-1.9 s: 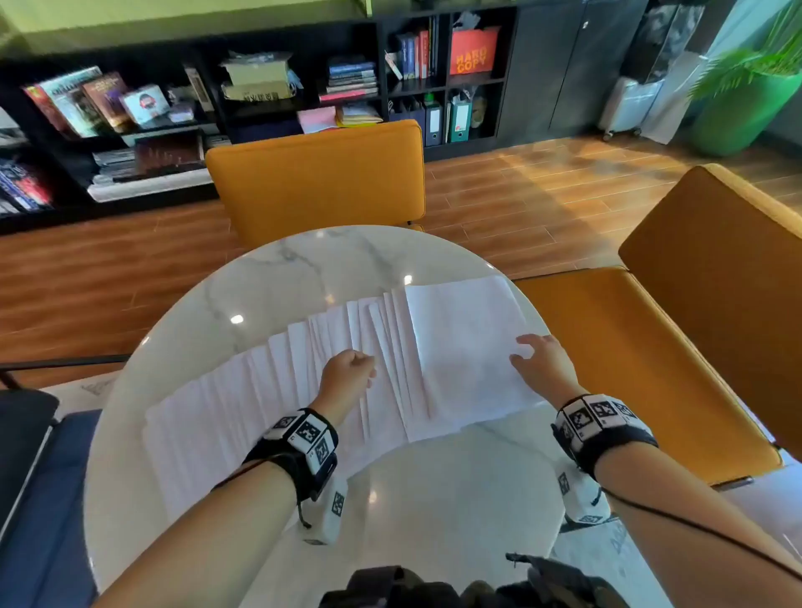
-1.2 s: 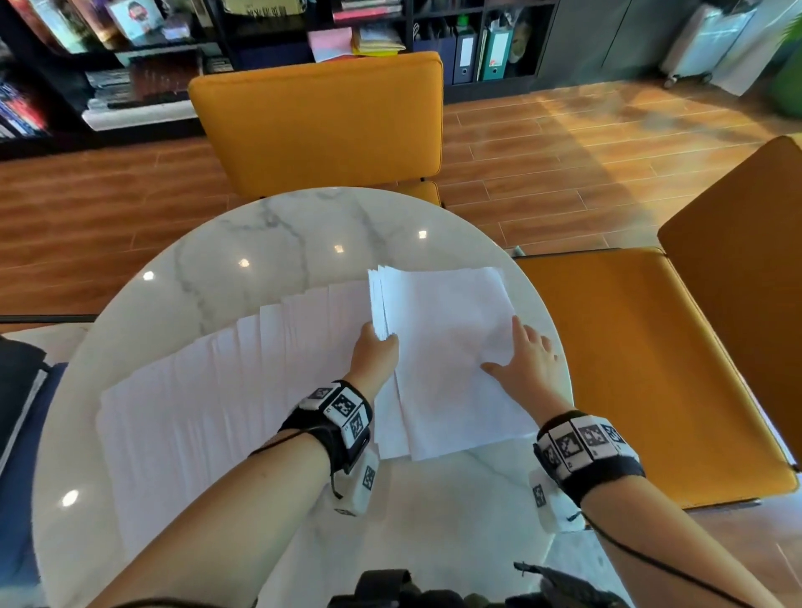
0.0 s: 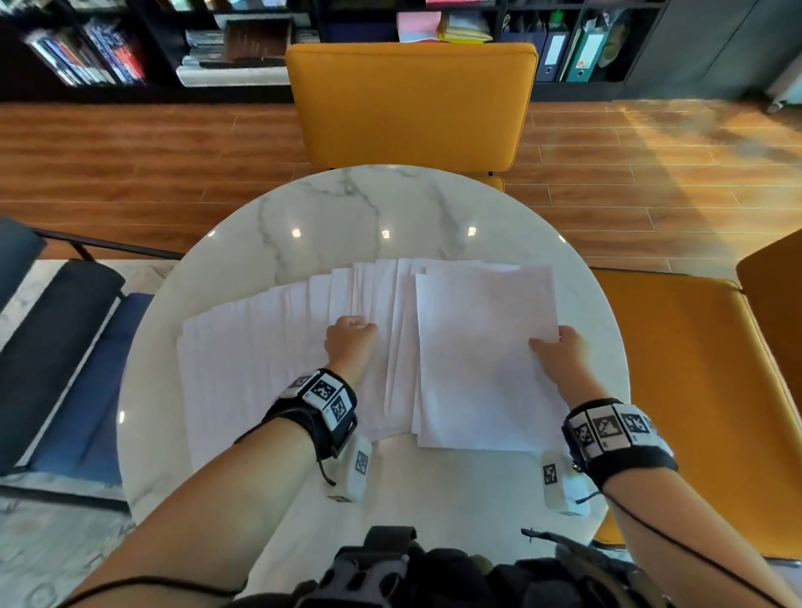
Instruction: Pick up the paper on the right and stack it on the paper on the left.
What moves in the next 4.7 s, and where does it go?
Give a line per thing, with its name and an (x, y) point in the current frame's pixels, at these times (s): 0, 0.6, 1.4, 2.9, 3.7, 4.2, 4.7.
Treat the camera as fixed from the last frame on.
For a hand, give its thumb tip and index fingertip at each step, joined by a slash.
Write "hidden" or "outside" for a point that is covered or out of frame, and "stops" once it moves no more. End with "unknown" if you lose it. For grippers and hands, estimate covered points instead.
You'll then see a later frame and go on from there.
stack of white paper sheets: (486, 355) (448, 349) (450, 342) (415, 362) (406, 377) (399, 349) (382, 370)
left hand: (371, 331)/(366, 326) (373, 329)/(360, 313) (393, 329)/(388, 298) (359, 365)/(361, 338) (345, 375)/(346, 370) (303, 359)/(288, 346) (329, 356)/(327, 343)
right hand: (531, 341)/(546, 335) (496, 331)/(516, 316) (505, 325)/(519, 322) (468, 335)/(482, 329) (441, 357)/(455, 343) (439, 325)/(448, 310) (410, 356)/(434, 336)

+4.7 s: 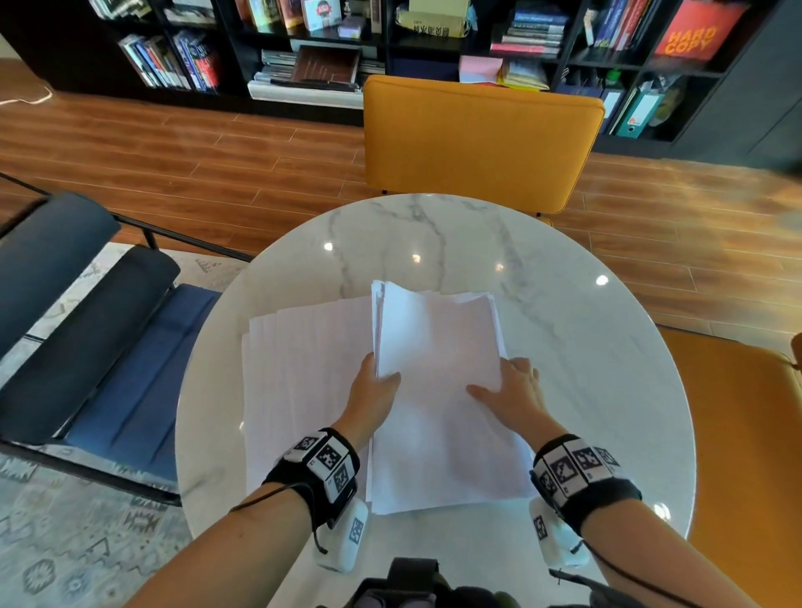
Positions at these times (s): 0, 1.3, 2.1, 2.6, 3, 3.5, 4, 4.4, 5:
stack of white paper sheets: (442, 396) (432, 403) (398, 402) (421, 380) (412, 399) (402, 417) (371, 420) (366, 412) (339, 417)
left hand: (394, 375)/(392, 362) (311, 384)/(295, 366) (344, 368)/(347, 353) (364, 352)/(365, 337) (325, 369)/(327, 355) (292, 379)/(273, 368) (313, 366)/(284, 357) (308, 372)/(308, 353) (273, 372)/(267, 371)
right hand: (470, 386)/(493, 370) (485, 376)/(501, 347) (454, 381)/(459, 354) (461, 367)/(463, 360) (450, 376)/(455, 363) (454, 385)/(472, 350) (426, 395)/(445, 353) (404, 396)/(431, 368) (380, 402)/(389, 383)

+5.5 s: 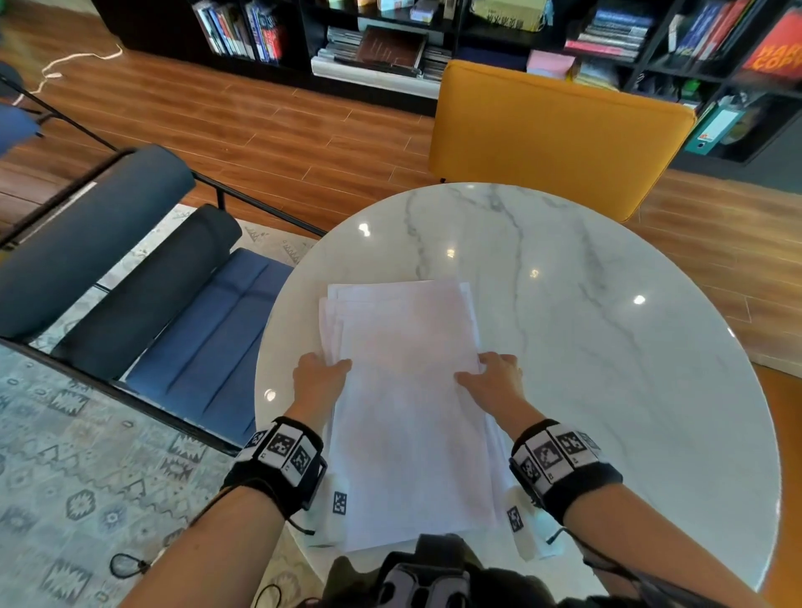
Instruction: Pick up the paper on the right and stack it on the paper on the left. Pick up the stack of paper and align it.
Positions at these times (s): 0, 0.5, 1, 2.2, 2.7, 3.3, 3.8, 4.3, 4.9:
stack of white paper sheets: (407, 407) (399, 407) (388, 409) (562, 328) (567, 346) (572, 335) (573, 354) (561, 375) (567, 364)
left hand: (349, 360)/(318, 356) (325, 366)/(318, 351) (338, 362)/(317, 346) (504, 296)/(473, 272) (518, 294)/(486, 270) (497, 305)/(492, 309) (493, 321)/(486, 308) (552, 312)/(553, 306) (468, 294)/(454, 272)
right hand: (458, 376)/(480, 359) (454, 373)/(472, 354) (442, 369)/(454, 363) (624, 329)/(653, 309) (636, 334)/(660, 314) (623, 347)/(632, 335) (602, 391)/(604, 381) (643, 352)/(647, 331) (649, 360)/(654, 364)

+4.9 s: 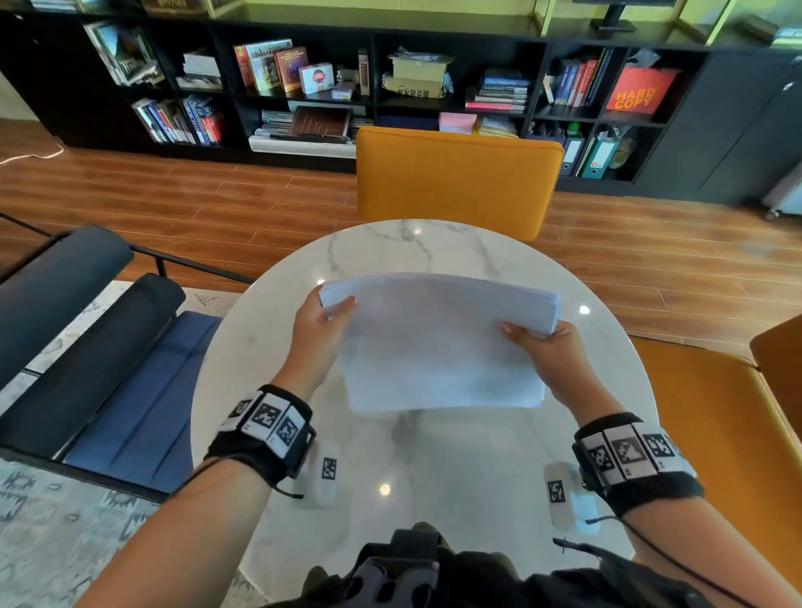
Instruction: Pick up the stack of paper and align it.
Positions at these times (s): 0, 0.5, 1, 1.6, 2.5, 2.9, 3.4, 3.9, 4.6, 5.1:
left hand: (353, 297)/(344, 284) (375, 327)/(359, 309) (370, 336)/(365, 322) (420, 269)/(431, 267) (378, 319)/(377, 313) (381, 326)/(385, 326) (382, 348)/(377, 334) (388, 311)/(390, 306) (363, 297)/(349, 279) (373, 318)/(357, 307)
right hand: (500, 326)/(505, 329) (505, 343)/(506, 342) (504, 360)/(508, 356) (464, 296)/(479, 302) (488, 326)/(497, 315) (497, 336)/(500, 330) (490, 357)/(492, 342) (507, 350)/(529, 332) (504, 325)/(507, 326) (495, 339)/(503, 334)

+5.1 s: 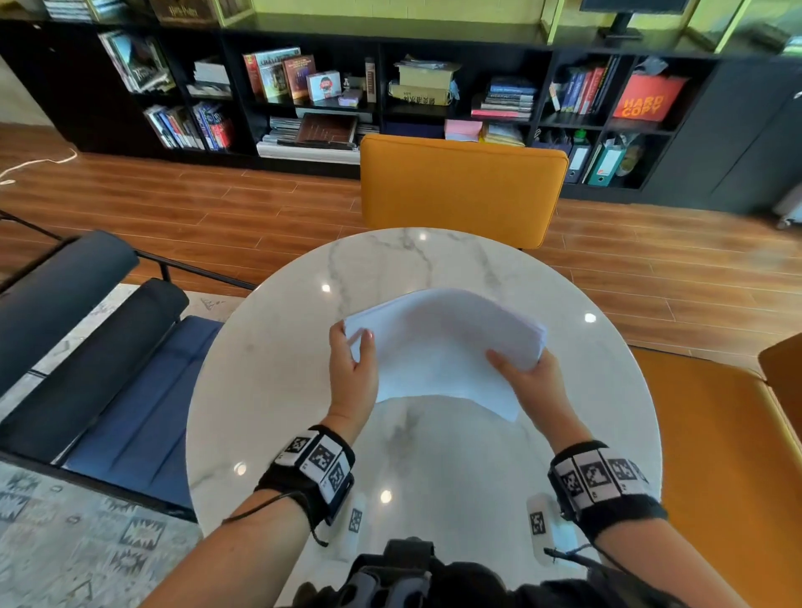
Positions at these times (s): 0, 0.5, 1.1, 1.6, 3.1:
stack of white paper sheets: (442, 347) (449, 346) (449, 350) (442, 344) (445, 331)
left hand: (366, 331)/(351, 318) (361, 334)/(358, 329) (361, 323)/(368, 316) (413, 282)/(409, 272) (377, 333)/(375, 337)
right hand: (490, 353)/(499, 347) (506, 355)/(516, 344) (505, 367)/(528, 352) (475, 312)/(476, 309) (489, 355)/(490, 348)

